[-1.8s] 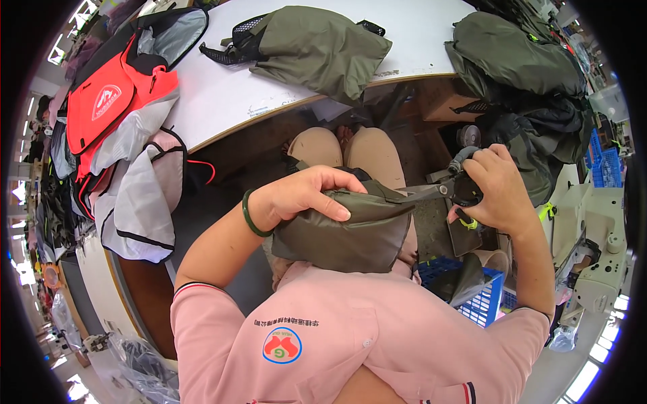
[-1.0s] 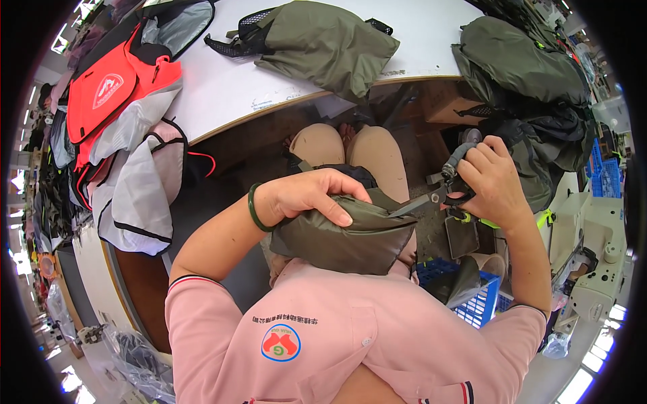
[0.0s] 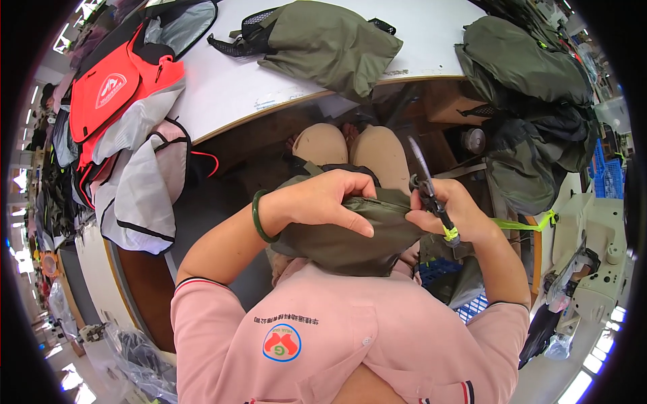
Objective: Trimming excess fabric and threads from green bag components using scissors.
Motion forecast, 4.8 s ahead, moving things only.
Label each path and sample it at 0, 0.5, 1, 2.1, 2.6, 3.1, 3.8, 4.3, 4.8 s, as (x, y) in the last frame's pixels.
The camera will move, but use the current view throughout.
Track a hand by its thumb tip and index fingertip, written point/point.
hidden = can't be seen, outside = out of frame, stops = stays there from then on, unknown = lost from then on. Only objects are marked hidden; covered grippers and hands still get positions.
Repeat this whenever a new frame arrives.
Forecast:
scissors with wrapped black handles: (429, 190) (425, 204) (419, 208) (416, 185) (432, 206) (430, 202) (424, 221) (435, 222) (441, 218)
olive green fabric bag: (349, 234) (342, 236) (340, 238) (344, 240) (343, 240) (342, 240) (351, 206) (343, 219) (341, 219)
left hand: (373, 232)/(367, 213) (372, 233)/(361, 216) (372, 237)/(361, 219) (385, 240)/(379, 220) (386, 245)/(370, 225) (385, 247)/(369, 226) (353, 213)/(337, 223) (308, 209)/(303, 203) (305, 220)/(307, 228)
right hand: (410, 223)/(419, 214) (441, 221)/(455, 199) (439, 226)/(451, 207) (408, 217)/(416, 206) (455, 210)/(466, 192) (455, 199)/(467, 182) (413, 240)/(424, 226) (429, 235)/(435, 221) (442, 225)/(449, 217)

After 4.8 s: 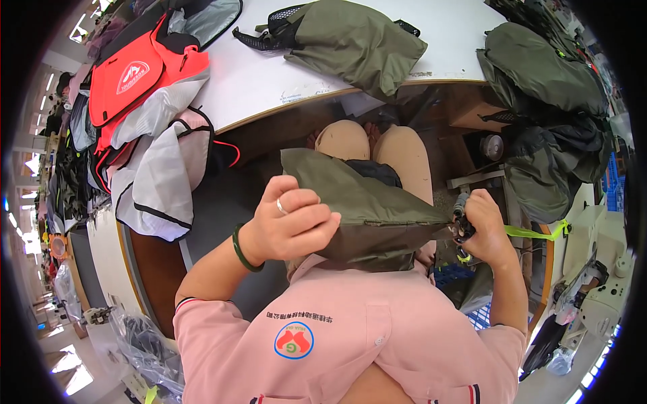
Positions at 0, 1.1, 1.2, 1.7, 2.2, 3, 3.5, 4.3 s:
scissors with wrapped black handles: (460, 220) (428, 191) (439, 186) (451, 187) (441, 190) (428, 195) (433, 189) (440, 186)
olive green fabric bag: (364, 214) (360, 224) (363, 224) (363, 221) (367, 222) (365, 232) (364, 228) (368, 225)
left hand: (329, 212)/(331, 220) (363, 219)/(375, 198) (371, 219)/(383, 197) (377, 210)/(390, 188) (379, 210)/(392, 187) (390, 228)/(398, 205) (385, 213)/(374, 196) (392, 204)/(379, 189)
right hand: (460, 227)/(467, 219) (426, 206)/(447, 185) (415, 207)/(437, 181) (434, 196)/(455, 178) (458, 197)/(475, 181) (445, 208)/(458, 184) (454, 181)/(471, 177) (466, 180)/(481, 176)

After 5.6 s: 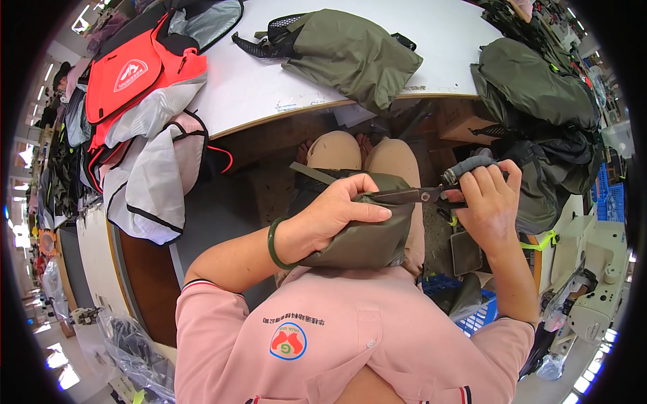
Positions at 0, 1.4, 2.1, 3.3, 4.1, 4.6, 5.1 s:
scissors with wrapped black handles: (428, 195) (431, 206) (425, 229) (426, 219) (410, 217) (424, 213) (551, 380)
olive green fabric bag: (360, 234) (363, 215) (376, 218) (369, 214) (366, 212) (364, 233) (503, 315)
left hand: (390, 213)/(378, 200) (340, 213)/(327, 221) (357, 222)/(369, 222) (361, 235)/(325, 236) (371, 242)/(328, 237) (387, 227)/(372, 197) (361, 82)/(363, 72)
right hand: (455, 190)/(466, 186) (412, 224)/(417, 206) (411, 242)/(420, 222) (430, 233)/(452, 210) (430, 221)/(446, 203) (412, 238)/(423, 213) outside/(544, 398)

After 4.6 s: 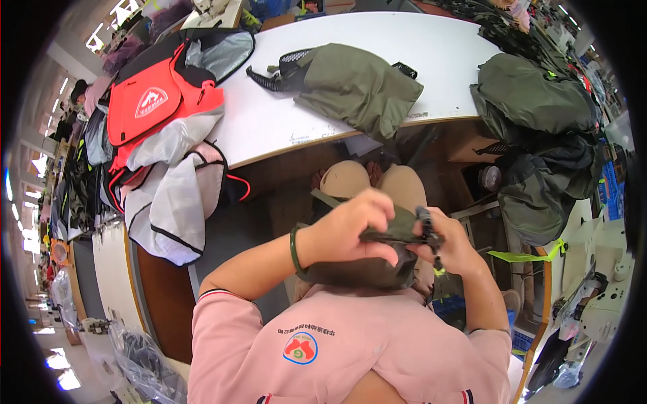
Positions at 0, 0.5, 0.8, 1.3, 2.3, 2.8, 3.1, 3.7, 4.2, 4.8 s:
scissors with wrapped black handles: (428, 232) (568, 385) (554, 390) (495, 235) (463, 199) (448, 203) (457, 210) (451, 226) (452, 226) (463, 208)
olive green fabric bag: (372, 255) (517, 327) (502, 386) hidden hidden hidden hidden hidden hidden hidden
olive green bag with black mesh straps: (357, 88) (359, 82) (328, 41) (377, 219) (391, 218) (389, 226) (378, 235) (372, 244) stops
left hand: (392, 247)/(376, 220) (365, 111)/(367, 102) (290, 1)/(281, 12) (389, 281)/(387, 268) (410, 211)/(411, 205) (411, 204)/(406, 207) (399, 238)/(410, 226) (396, 249)/(410, 242) stops

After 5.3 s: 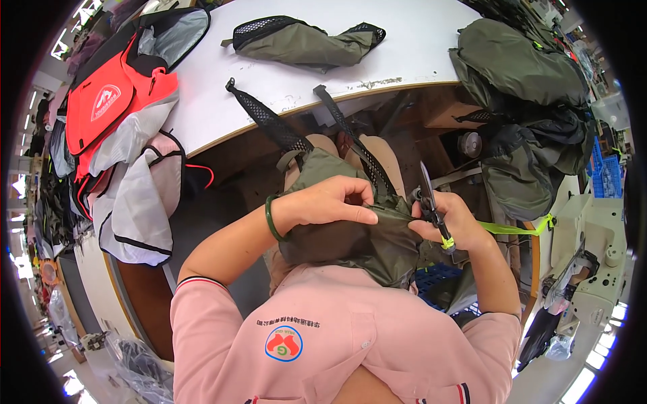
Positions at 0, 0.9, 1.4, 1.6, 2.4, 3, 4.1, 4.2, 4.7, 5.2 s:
scissors with wrapped black handles: (430, 202) (424, 219) (423, 215) (420, 215) (415, 241) (435, 232) (407, 228) (406, 226) (418, 216) (378, 226)
olive green bag with black mesh straps: (349, 228) (346, 236) (347, 235) (347, 235) (359, 215) (369, 218) (348, 218) (346, 219) (345, 219) (336, 208)
left hand: (373, 227)/(365, 213) (373, 249)/(370, 235) (372, 251)/(368, 236) (372, 252)/(367, 236) (364, 226)/(354, 223) (364, 228)/(353, 229) (322, 225)/(323, 235) (324, 226)/(323, 236) (328, 228)/(322, 238) (337, 232)/(334, 235)
right hand: (414, 231)/(421, 220) (445, 231)/(459, 211) (444, 215)/(456, 203) (441, 213)/(453, 200) (402, 262)/(414, 243) (418, 253)/(439, 234) (421, 235)/(435, 218) (421, 235)/(434, 216) (413, 237)/(430, 216) (369, 248)/(374, 230)

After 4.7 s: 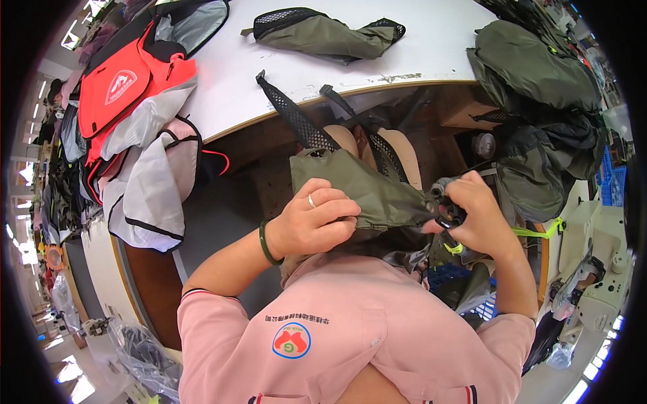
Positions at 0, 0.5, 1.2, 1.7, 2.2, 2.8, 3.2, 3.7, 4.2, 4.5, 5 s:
scissors with wrapped black handles: (437, 209) (398, 216) (389, 219) (432, 214) (426, 213) (441, 203) (428, 207) (426, 207) (428, 204) stops
olive green bag with black mesh straps: (366, 208) (357, 197) (358, 194) (368, 208) (369, 207) (367, 223) (368, 227) stops
left hand: (348, 217)/(342, 226) (357, 221)/(354, 224) (364, 225)/(361, 225) (355, 218)/(353, 219) (356, 216)/(356, 219) (358, 207)/(363, 200) (362, 213)/(376, 205) (362, 217)/(375, 208) (366, 217)/(378, 209) (365, 214)/(376, 207) (364, 213)/(376, 204)
right hand: (430, 230)/(449, 210) (388, 238)/(394, 220) (384, 237)/(384, 213) (440, 227)/(459, 204) (443, 215)/(456, 200) (442, 235)/(464, 203) (439, 236)/(457, 204) (442, 228)/(461, 205) (443, 221)/(463, 198) (439, 225)/(462, 203) (437, 221)/(454, 191)

